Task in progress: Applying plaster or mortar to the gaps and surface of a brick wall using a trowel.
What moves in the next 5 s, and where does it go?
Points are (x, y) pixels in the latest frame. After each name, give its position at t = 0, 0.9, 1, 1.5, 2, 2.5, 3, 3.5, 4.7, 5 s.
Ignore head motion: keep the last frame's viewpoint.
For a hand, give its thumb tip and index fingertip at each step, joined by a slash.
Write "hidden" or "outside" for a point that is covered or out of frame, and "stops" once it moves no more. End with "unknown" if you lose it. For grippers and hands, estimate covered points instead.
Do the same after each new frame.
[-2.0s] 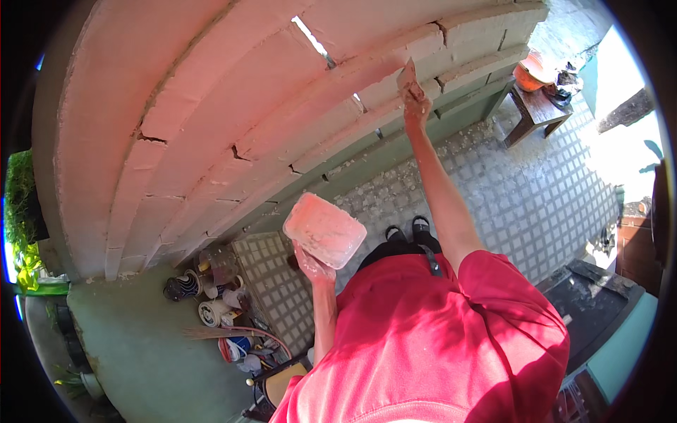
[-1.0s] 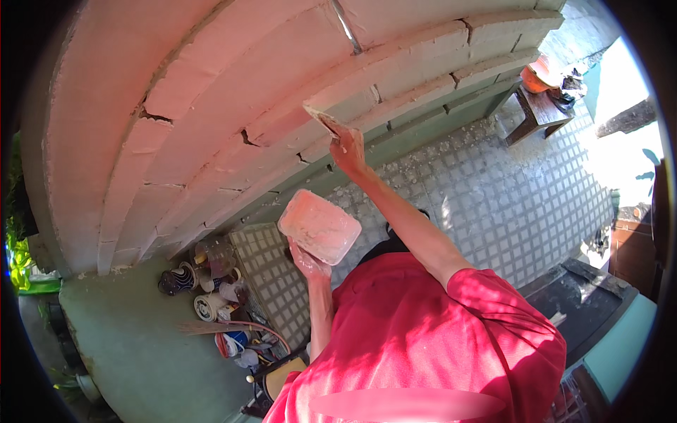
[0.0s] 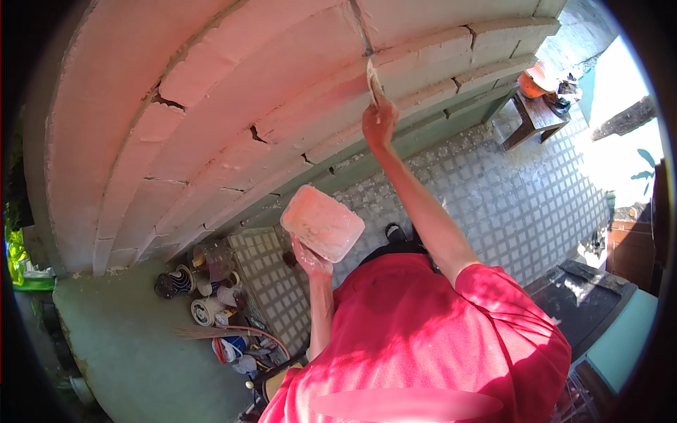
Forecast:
rectangular plastic plaster tub: hidden (320, 220) (318, 224) (328, 206) (342, 203) (392, 162) (437, 148) (447, 148) (444, 141) (442, 145)
plaster-covered flat scraper trowel: (374, 82) (419, 80) (431, 68) (370, 96) (342, 114) (431, 120) (449, 140) (453, 145) (457, 131) (452, 138)
right hand: (372, 108)/(373, 82) (420, 94)/(424, 75) (426, 79)/(429, 59) (376, 123)/(371, 95) (348, 129)/(342, 114) (442, 126)/(431, 118) (457, 142)/(451, 129) (460, 143)/(452, 129) (469, 128)/(464, 114) (466, 140)/(461, 128)

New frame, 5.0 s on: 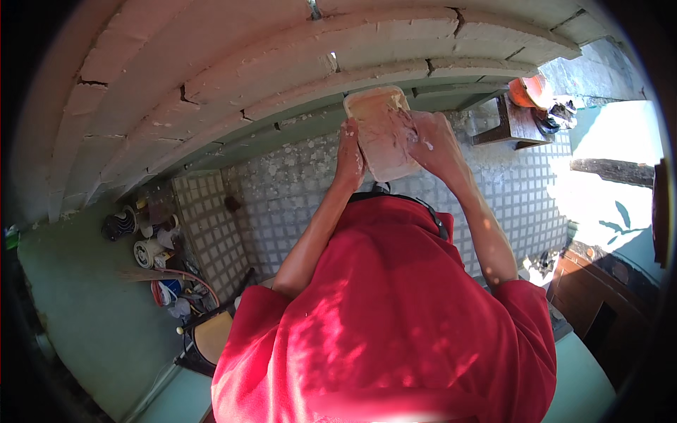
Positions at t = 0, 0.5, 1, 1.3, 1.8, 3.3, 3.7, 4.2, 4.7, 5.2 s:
rectangular plastic plaster tub: (383, 133) (386, 135) (393, 136) (395, 135) (398, 132) (391, 130) (398, 124) (406, 110) (402, 100) (398, 78)
plaster-covered flat scraper trowel: (391, 131) (388, 137) (401, 123) (403, 129) (394, 132) (418, 120) (431, 122) (444, 104) (434, 92) (422, 53)
left hand: (350, 120)/(363, 115) (355, 122)/(370, 117) (361, 115)/(382, 111) unknown
right hand: (408, 137)/(407, 122) (399, 142)/(405, 134) (413, 132)/(414, 121) (409, 138)/(407, 128) (408, 144)/(405, 130) (426, 135)/(425, 115) (433, 137)/(432, 118) (446, 121)/(447, 104) (443, 99)/(437, 88) (425, 52)/(424, 51)

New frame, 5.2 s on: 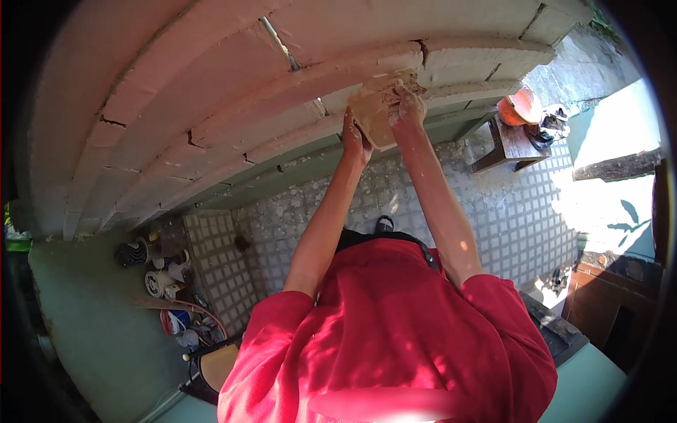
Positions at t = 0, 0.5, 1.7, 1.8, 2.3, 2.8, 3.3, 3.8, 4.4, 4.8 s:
rectangular plastic plaster tub: (378, 116) (381, 117) (388, 139) (381, 143) (390, 149) (393, 154) (397, 160) (382, 169) (328, 192) (323, 194)
plaster-covered flat scraper trowel: (396, 89) (405, 85) (464, 61) (465, 67) (472, 62) (487, 64) (496, 65) (447, 80) (377, 86) (395, 74)
left hand: (349, 107)/(362, 99) (352, 107)/(364, 98) (355, 125)/(371, 121) (351, 127)/(367, 123) (359, 136)/(372, 132) unknown
right hand: (398, 87)/(398, 86) (408, 83)/(409, 82) (479, 69)/(474, 59) (477, 71)/(473, 62) (470, 55)/(469, 53) (486, 58)/(487, 56) (497, 60)/(498, 60) (451, 93)/(449, 89) (379, 100)/(378, 83) (387, 90)/(389, 72)

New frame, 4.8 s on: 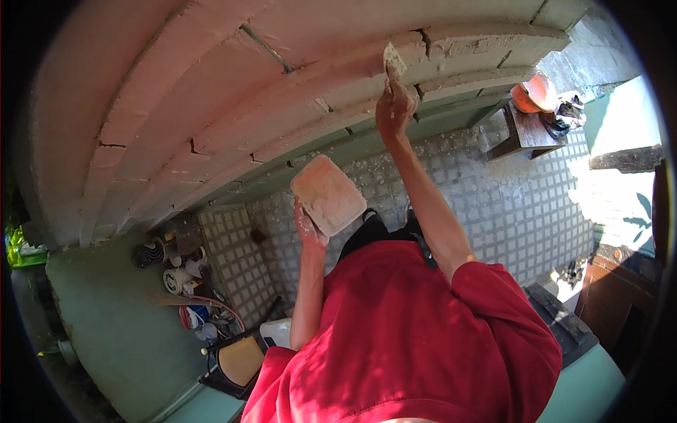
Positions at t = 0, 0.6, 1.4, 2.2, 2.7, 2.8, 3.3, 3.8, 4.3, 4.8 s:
rectangular plastic plaster tub: (329, 195) (320, 199) (320, 201) (316, 211) (311, 216) (313, 214) (319, 211) (315, 218) (310, 220) (307, 223)
plaster-covered flat scraper trowel: (395, 68) (380, 89) (410, 76) (383, 57) (395, 62) (371, 73) (364, 79) (355, 89) (373, 78) (398, 90)
left hand: (297, 197)/(307, 182) (288, 204)/(299, 188) (290, 206)/(299, 191) (287, 216)/(295, 199) (282, 222)/(289, 205) (284, 220)/(292, 203) (288, 216)/(297, 199) (284, 225)/(293, 208) (279, 224)/(288, 207) (278, 230)/(287, 213)
right hand: (388, 85)/(388, 66) (381, 94)/(385, 90) (414, 85)/(414, 80) (377, 82)/(371, 59) (387, 90)/(384, 63) (377, 97)/(372, 71) (366, 95)/(364, 78) (354, 104)/(351, 91) (376, 98)/(374, 78) (398, 105)/(398, 102)

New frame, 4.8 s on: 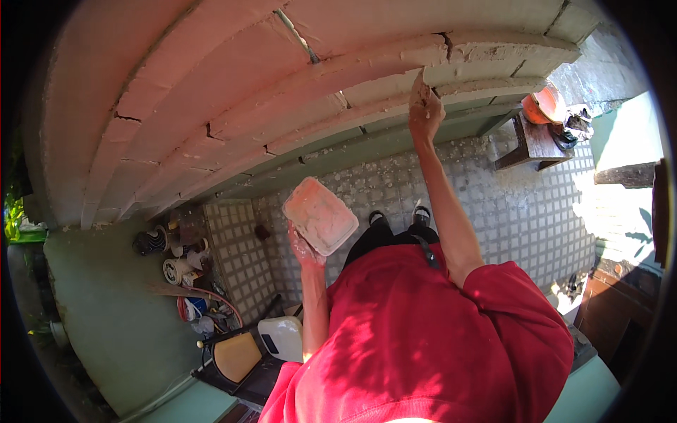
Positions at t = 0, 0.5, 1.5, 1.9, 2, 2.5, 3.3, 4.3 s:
rectangular plastic plaster tub: (320, 216) (326, 214) (337, 213) (332, 211) (334, 208) (349, 196) (365, 189) (370, 184)
plaster-covered flat scraper trowel: (420, 91) (410, 100) (417, 72) (425, 73) (445, 69) (475, 72) (502, 60) (496, 62)
left hand: (290, 220)/(300, 204) (293, 221)/(302, 205) (305, 218)/(314, 201) (301, 217)/(309, 200) (302, 214)/(310, 198) (317, 198)/(326, 183) (333, 190)/(340, 175) (339, 183)/(348, 167)
right hand: (419, 105)/(419, 102) (402, 108)/(402, 108) (414, 91)/(413, 72) (418, 88)/(418, 72) (435, 82)/(437, 70) (475, 88)/(477, 75) (492, 71)/(492, 64) (483, 73)/(486, 60)

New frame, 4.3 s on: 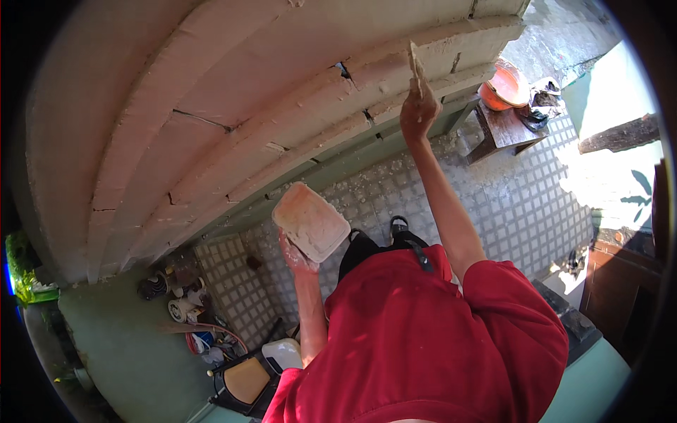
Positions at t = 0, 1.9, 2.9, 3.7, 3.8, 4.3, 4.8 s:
rectangular plastic plaster tub: (311, 222) (344, 207) (348, 206) (332, 217) (336, 210) (355, 207) (368, 195)
plaster-covered flat scraper trowel: (417, 69) (431, 63) (448, 57) (363, 88) (362, 94) (457, 55) (482, 46)
left hand: (281, 227)/(290, 209) (312, 211)/(320, 195) (316, 215)/(322, 198) (302, 226)/(308, 208) (304, 219)/(311, 200) (325, 209)/(332, 191) (337, 198)/(342, 180)
right hand: (405, 86)/(406, 70) (429, 78)/(429, 64) (441, 72)/(439, 62) (371, 107)/(366, 85) (371, 110)/(364, 90) (451, 66)/(450, 56) (475, 64)/(476, 42)

